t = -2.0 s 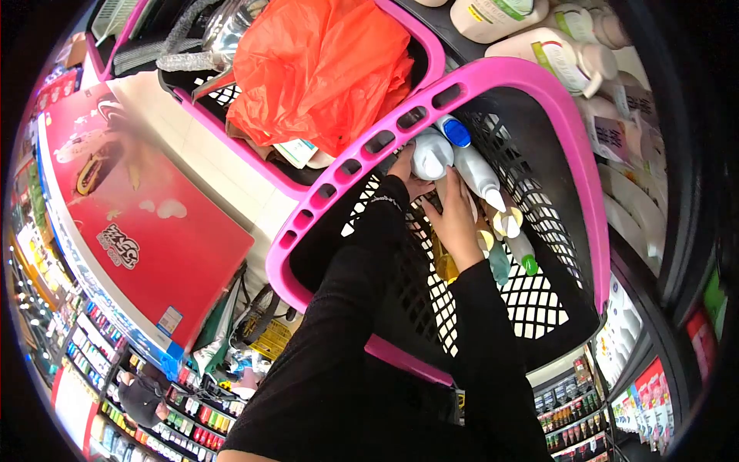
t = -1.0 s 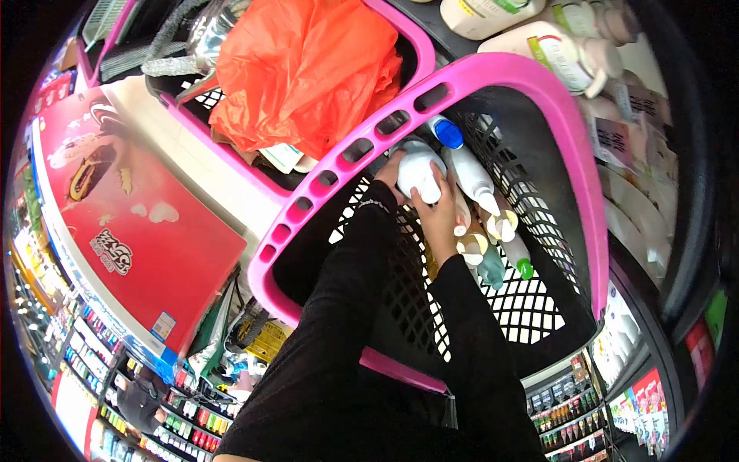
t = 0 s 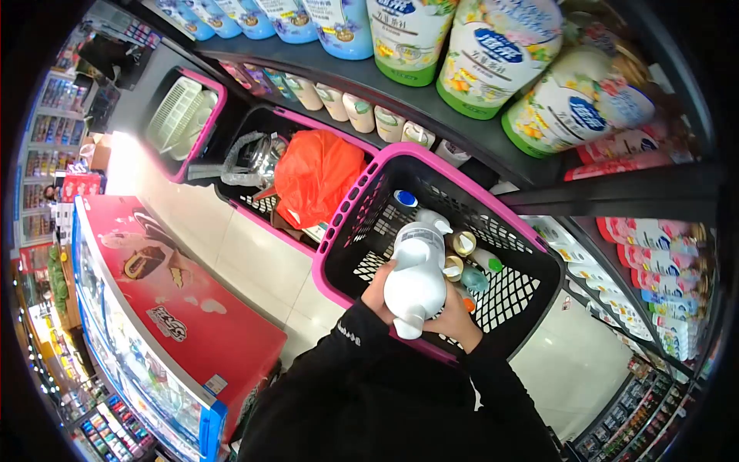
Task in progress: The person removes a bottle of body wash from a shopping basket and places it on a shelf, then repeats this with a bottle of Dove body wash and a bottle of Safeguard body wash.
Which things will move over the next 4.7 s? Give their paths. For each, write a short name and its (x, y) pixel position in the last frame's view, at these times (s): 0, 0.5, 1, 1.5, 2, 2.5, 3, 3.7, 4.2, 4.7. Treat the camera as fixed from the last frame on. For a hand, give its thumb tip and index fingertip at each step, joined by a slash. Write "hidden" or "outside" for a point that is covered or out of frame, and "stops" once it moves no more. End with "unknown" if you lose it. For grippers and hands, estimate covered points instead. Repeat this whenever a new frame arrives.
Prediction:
white Accen pump bottle with green label: (417, 275) (428, 347) (484, 353) (513, 410) outside outside outside outside outside (613, 456)
left hand: (396, 261)/(421, 260) (389, 327)/(432, 323) (441, 381)/(443, 328) (473, 433)/(494, 379) outside/(519, 442) outside/(530, 433) outside/(542, 454) outside outside (603, 458)/(615, 449)
right hand: (411, 326)/(428, 270) (417, 393)/(421, 344) (501, 399)/(507, 305) (516, 454)/(517, 404) outside/(546, 458) outside outside outside outside outside/(615, 458)

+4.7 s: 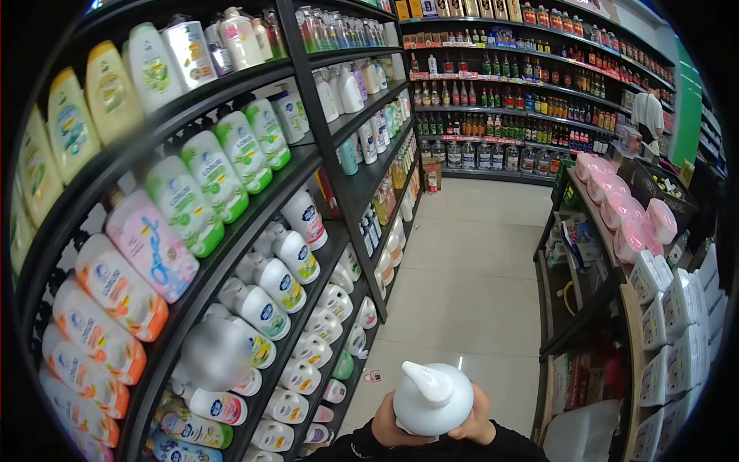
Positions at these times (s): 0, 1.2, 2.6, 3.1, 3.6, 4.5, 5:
white Accen pump bottle with green label: (433, 400) (464, 172) (444, 124) (402, 116) (346, 101) (320, 110) (315, 113)
left hand: (433, 437)/(425, 390) (471, 204)/(452, 185) (453, 136)/(436, 132) (413, 127)/(391, 117) (365, 102)/(342, 99) (334, 107)/(316, 105) (339, 115)/(319, 107)
right hand: (446, 436)/(441, 381) (478, 171)/(470, 171) (457, 120)/(445, 126) (419, 114)/(396, 112) (360, 84)/(347, 89) (332, 88)/(322, 97) (332, 113)/(319, 109)

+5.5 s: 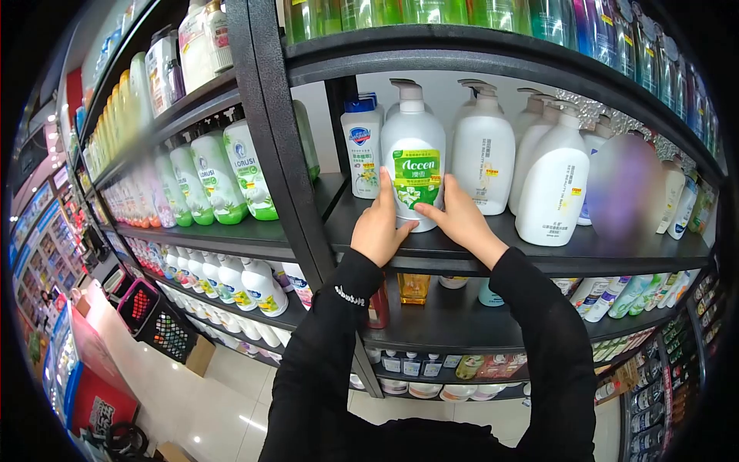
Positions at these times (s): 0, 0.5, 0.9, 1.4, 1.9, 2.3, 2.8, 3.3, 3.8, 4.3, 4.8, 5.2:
left hand: (413, 226)/(379, 169) (413, 214)/(382, 164) (409, 215)/(381, 169) (402, 461)/(447, 434) outside outside outside/(212, 451) (202, 441)/(200, 435) (175, 387)/(174, 381) (139, 384)/(138, 382) (126, 379)/(125, 378) (117, 356)/(118, 357)
right hand: (419, 208)/(439, 184) (416, 198)/(440, 177) (425, 212)/(442, 183) outside/(480, 435) outside outside outside (210, 429)/(208, 421) (190, 381)/(189, 375) (147, 371)/(147, 367) (129, 362)/(128, 358) (121, 343)/(121, 340)

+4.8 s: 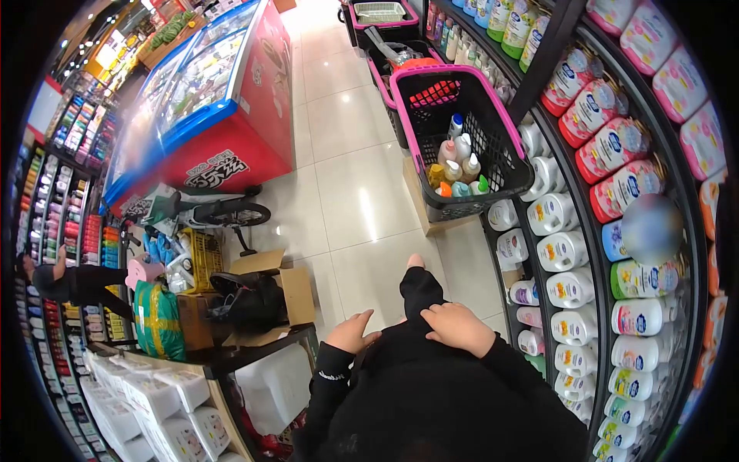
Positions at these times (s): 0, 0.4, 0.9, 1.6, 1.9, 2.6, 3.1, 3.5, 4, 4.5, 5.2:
left hand: (379, 333)/(370, 310) (379, 246)/(371, 228) (379, 188)/(379, 174) (319, 152)/(325, 143) (341, 145)/(347, 138) (423, 101)/(427, 104) (438, 112)/(439, 116) (434, 137)/(434, 141) (426, 143)/(426, 146) (430, 134)/(427, 141) (447, 108)/(454, 122)
right hand: (430, 336)/(431, 320) (422, 244)/(424, 228) (414, 192)/(418, 179) (345, 150)/(354, 141) (357, 146)/(367, 139) (418, 138)/(427, 135) (430, 123)/(439, 123) (452, 127)/(464, 126) (446, 109)/(447, 110) (450, 114)/(457, 116) (448, 92)/(459, 85)

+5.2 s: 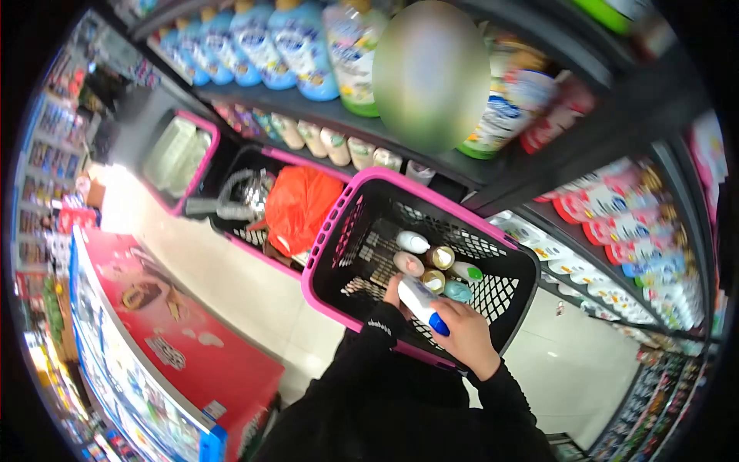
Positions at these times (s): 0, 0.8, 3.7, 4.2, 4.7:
white Safeguard bottle with blue cap: (420, 304) (389, 381) outside (587, 456) (601, 447)
left hand: (399, 273)/(419, 278) (418, 341)/(433, 334) unknown
right hand: (435, 330)/(436, 304) (407, 449)/(423, 432) outside outside/(599, 461) (609, 461)/(616, 454)

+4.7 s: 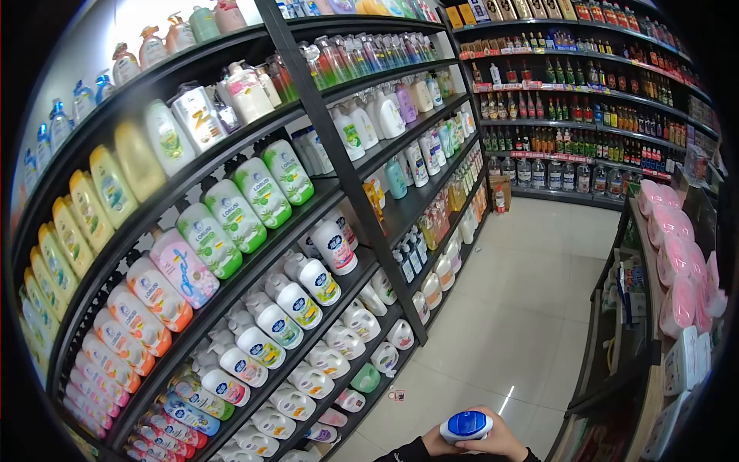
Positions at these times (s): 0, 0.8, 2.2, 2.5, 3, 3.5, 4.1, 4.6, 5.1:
white Safeguard bottle with blue cap: (464, 427) (454, 304) (491, 208) (465, 195) (438, 187) (414, 163) (386, 123) (361, 127) (339, 141)
left hand: (458, 447)/(476, 423) (455, 329)/(464, 312) (496, 221)/(496, 216) (471, 205)/(469, 200) (445, 194)/(439, 190) (430, 175)/(414, 174) (399, 140)/(383, 138) (374, 145)/(356, 135) (353, 152)/(336, 146)
right hand: (457, 446)/(463, 414) (444, 305)/(448, 287) (488, 207)/(486, 198) (464, 195)/(459, 186) (441, 182)/(428, 178) (423, 158)/(407, 157) (394, 118)/(381, 116) (368, 122)/(358, 119) (350, 142)/(338, 134)

